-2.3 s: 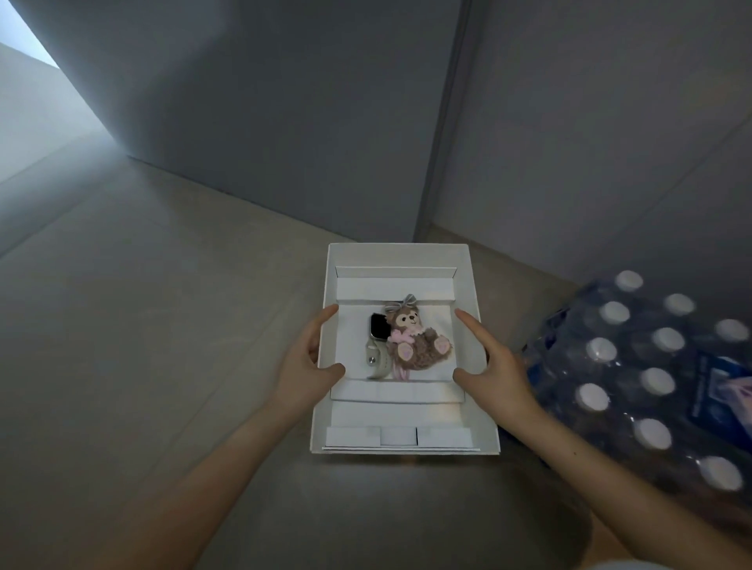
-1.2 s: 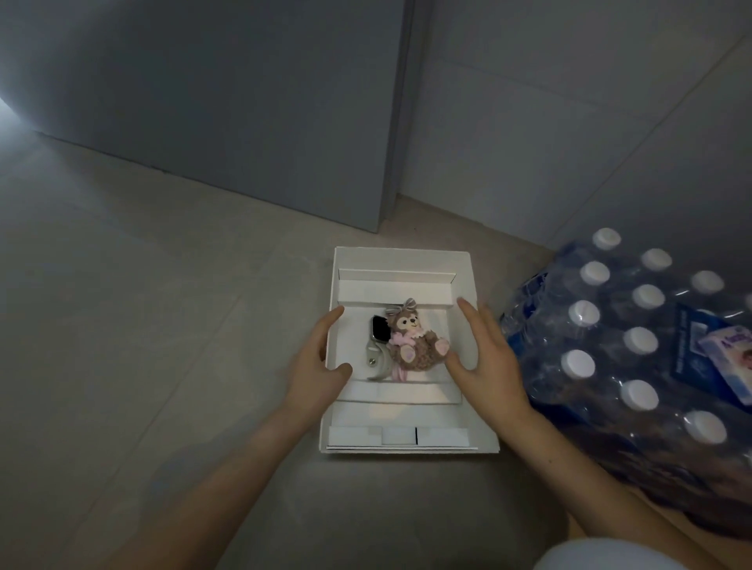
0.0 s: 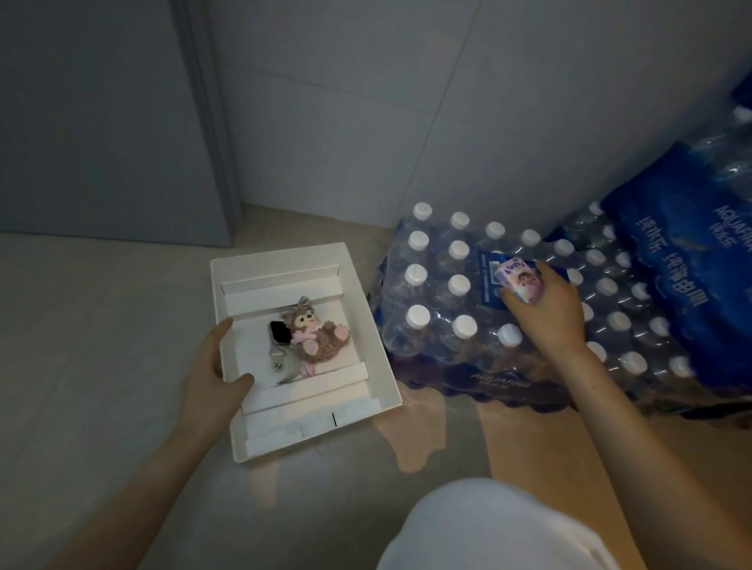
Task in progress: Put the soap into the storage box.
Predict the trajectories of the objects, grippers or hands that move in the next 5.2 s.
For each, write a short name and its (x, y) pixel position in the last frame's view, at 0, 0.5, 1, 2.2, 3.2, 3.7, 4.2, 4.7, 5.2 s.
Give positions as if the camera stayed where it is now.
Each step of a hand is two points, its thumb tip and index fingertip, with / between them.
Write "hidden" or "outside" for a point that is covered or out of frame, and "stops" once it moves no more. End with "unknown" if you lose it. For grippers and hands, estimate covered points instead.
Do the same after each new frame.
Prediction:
white storage box with doll and watch: (302, 350) (303, 348) (300, 352) (294, 353) outside hidden hidden hidden hidden
pink soap packet: (518, 280) (449, 245) (313, 295) (275, 398) hidden hidden hidden hidden hidden
left hand: (249, 378)/(232, 322) (244, 382)/(230, 322) (235, 392)/(221, 327) (228, 394)/(213, 331) unknown
right hand: (501, 292)/(525, 270) (432, 257)/(448, 231) (302, 313)/(314, 275) (325, 330)/(328, 291) (382, 48)/outside unknown

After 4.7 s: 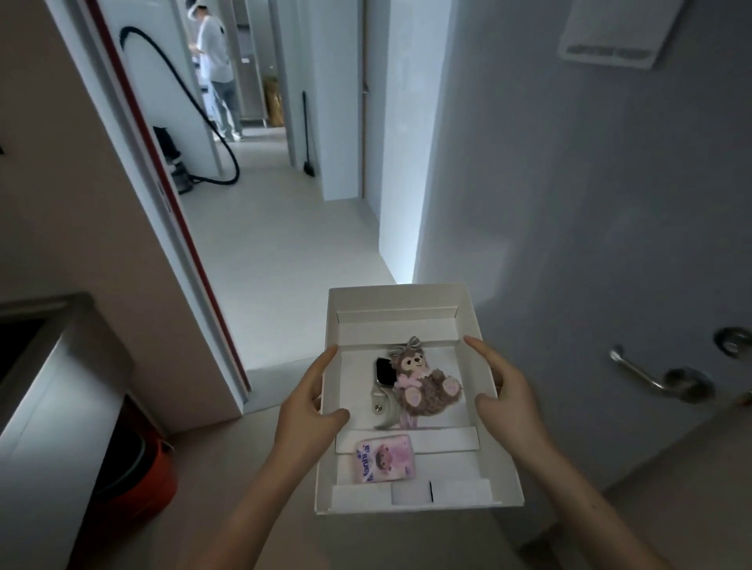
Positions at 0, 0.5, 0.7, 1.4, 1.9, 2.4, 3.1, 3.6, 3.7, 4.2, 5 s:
white storage box with doll and watch: (411, 398) (327, 284) (299, 264) (135, 298) outside outside outside outside outside hidden hidden
pink soap packet: (384, 458) (324, 327) (310, 301) (176, 321) (36, 335) outside outside outside outside outside outside
left hand: (343, 414)/(337, 346) (283, 309)/(268, 265) (266, 297)/(242, 259) (121, 341)/(58, 320) outside outside outside unknown
right hand: (486, 406)/(465, 340) (379, 274)/(352, 240) (342, 249)/(310, 225) (154, 270)/(108, 261) (12, 282)/outside outside outside outside outside unknown

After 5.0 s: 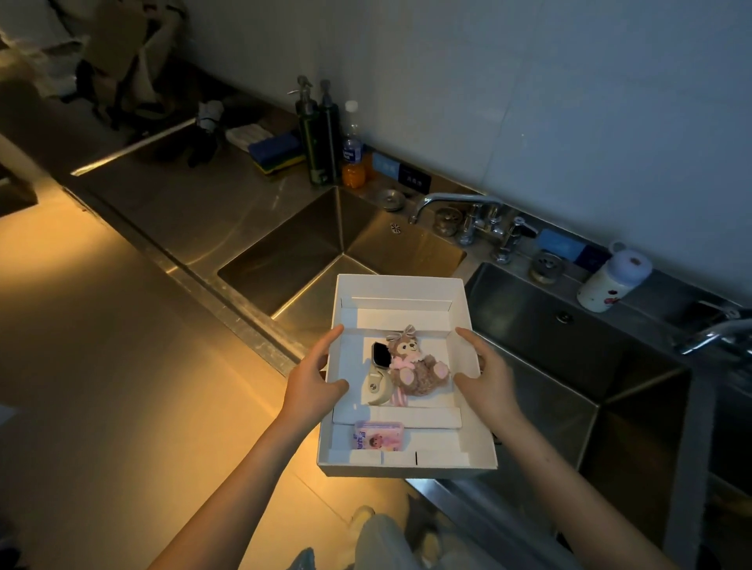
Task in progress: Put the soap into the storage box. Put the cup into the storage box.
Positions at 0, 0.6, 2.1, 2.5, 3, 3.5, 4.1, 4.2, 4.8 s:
white storage box with doll and watch: (403, 374) (471, 322) (461, 292) (460, 291) (460, 293) (460, 295) (465, 299) (462, 300) (458, 301)
pink soap packet: (378, 437) (437, 367) (437, 330) (438, 330) (438, 331) (436, 335) (433, 338) (431, 341) (427, 342)
white dotted cup with blue lid: (613, 281) (613, 281) (613, 281) (611, 279) (611, 282) (602, 274) (552, 234) (530, 241) (473, 286)
left hand: (350, 376)/(339, 326) (418, 318)/(424, 272) (418, 287)/(423, 245) (418, 287)/(424, 245) (418, 286)/(424, 246) (418, 288)/(423, 246) (419, 295)/(424, 249) (416, 298)/(420, 251) (411, 299)/(412, 255)
right hand: (453, 368)/(458, 330) (520, 333)/(534, 297) (587, 282)/(636, 284) (590, 284)/(629, 281) (591, 284)/(626, 284) (588, 277)/(619, 273) (535, 253)/(571, 227) (514, 260)/(547, 234) (463, 295)/(486, 276)

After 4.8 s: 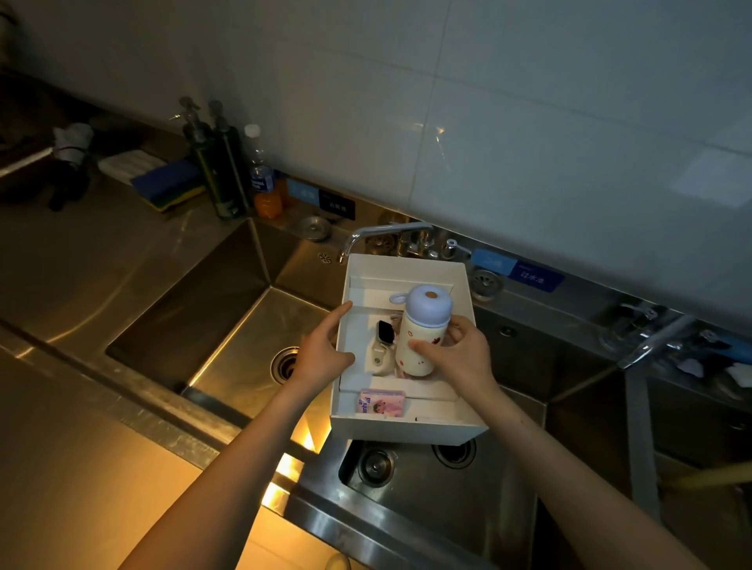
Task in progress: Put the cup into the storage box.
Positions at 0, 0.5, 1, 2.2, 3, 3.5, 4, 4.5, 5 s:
white storage box with doll and watch: (408, 349) (409, 349) (409, 350) (358, 406) outside outside outside outside outside
pink soap packet: (381, 403) (379, 403) (380, 403) (343, 502) outside outside outside outside outside
white dotted cup with blue lid: (422, 330) (419, 374) (424, 371) (396, 432) outside outside outside outside outside
left hand: (356, 355)/(350, 303) (357, 353)/(349, 302) (356, 353)/(350, 302) (287, 450)/(251, 377) outside outside outside outside outside
right hand: (413, 346)/(434, 319) (406, 380)/(423, 360) (439, 344)/(446, 321) (429, 389)/(406, 343) outside outside outside outside outside

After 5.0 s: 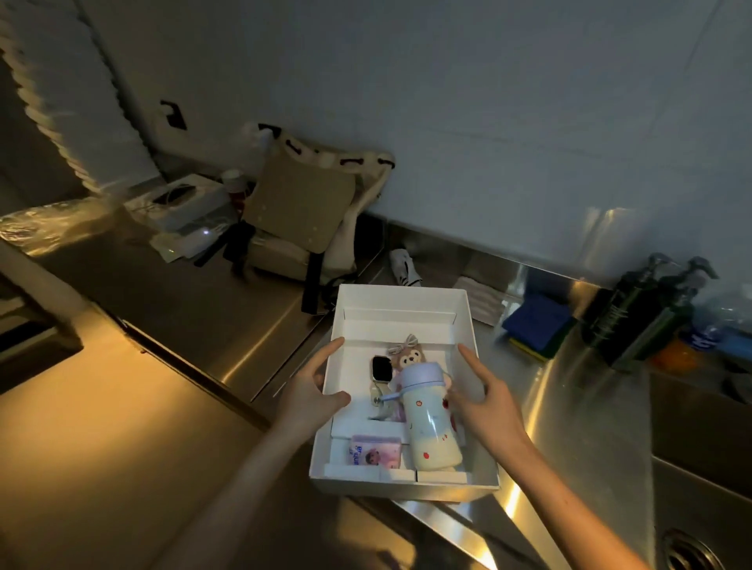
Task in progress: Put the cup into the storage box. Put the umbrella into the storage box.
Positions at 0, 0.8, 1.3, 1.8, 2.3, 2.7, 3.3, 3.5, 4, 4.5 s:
white storage box with doll and watch: (404, 390) (309, 318) (277, 315) (272, 334) (279, 325) stops
pink soap packet: (375, 452) (277, 354) (244, 352) (243, 375) (254, 367) (258, 364) (263, 366) stops
white dotted cup with blue lid: (428, 416) (321, 338) (287, 336) (287, 351) (295, 342) (296, 338) (301, 340) stops
folded grey and black umbrella: (405, 270) (405, 270) (405, 270) (405, 270) (405, 270) (405, 270) (405, 270) (405, 270) (410, 283) (401, 285)
left hand: (349, 400)/(344, 339) (269, 318)/(275, 280) (239, 323)/(245, 286) (233, 346)/(232, 305) (243, 336)/(239, 298) (242, 333)/(239, 295) stops
right hand: (447, 390)/(463, 341) (339, 325)/(361, 294) (306, 326)/(324, 295) (305, 335)/(319, 302) (307, 321)/(324, 293) (311, 325)/(322, 292) (360, 299)/(384, 279) (380, 292)/(416, 269) (400, 310)/(420, 303) (393, 314)/(408, 308)

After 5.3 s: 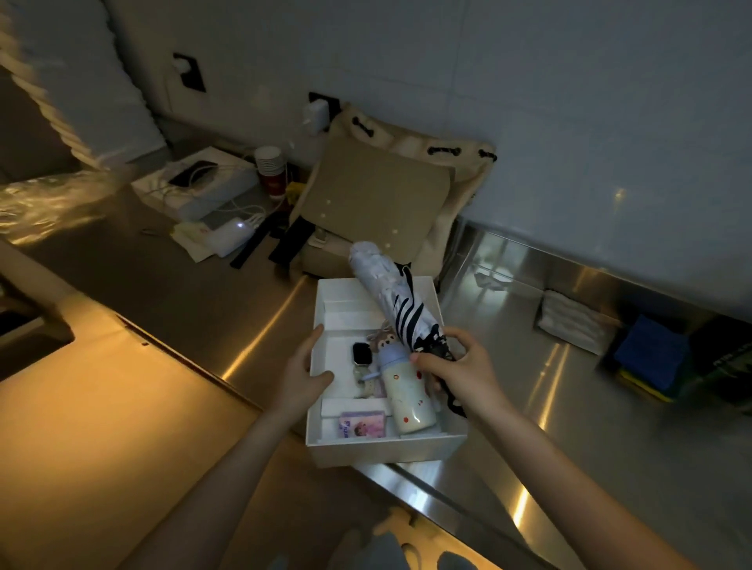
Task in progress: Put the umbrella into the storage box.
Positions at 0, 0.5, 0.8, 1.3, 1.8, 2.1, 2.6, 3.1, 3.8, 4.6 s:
white storage box with doll and watch: (382, 370) (382, 369) (383, 367) (384, 367) (384, 366) (384, 366) (385, 369) (374, 334) (168, 470) outside
pink soap packet: (362, 425) (360, 426) (359, 426) (351, 425) (351, 424) (353, 424) (354, 434) (341, 407) outside outside
white dotted cup with blue lid: (407, 389) (402, 399) (399, 359) (402, 387) (403, 387) (404, 386) (407, 389) (398, 352) (215, 467) outside
folded grey and black umbrella: (399, 304) (363, 345) (358, 347) (357, 368) (358, 368) (358, 369) (356, 374) (338, 339) (125, 507) outside
left hand: (331, 374)/(322, 326) (334, 377)/(321, 328) (341, 373)/(322, 327) (343, 371)/(325, 326) (349, 370)/(331, 322) (344, 376)/(328, 324) (333, 389)/(323, 329) (311, 351)/(290, 285) (77, 559)/outside outside
right hand: (412, 359)/(431, 337) (369, 388)/(392, 362) (361, 393)/(378, 371) (406, 350)/(404, 329) (419, 363)/(424, 327) (440, 378)/(424, 332) (443, 383)/(427, 322) (432, 338)/(411, 275) (253, 422)/(192, 371) outside

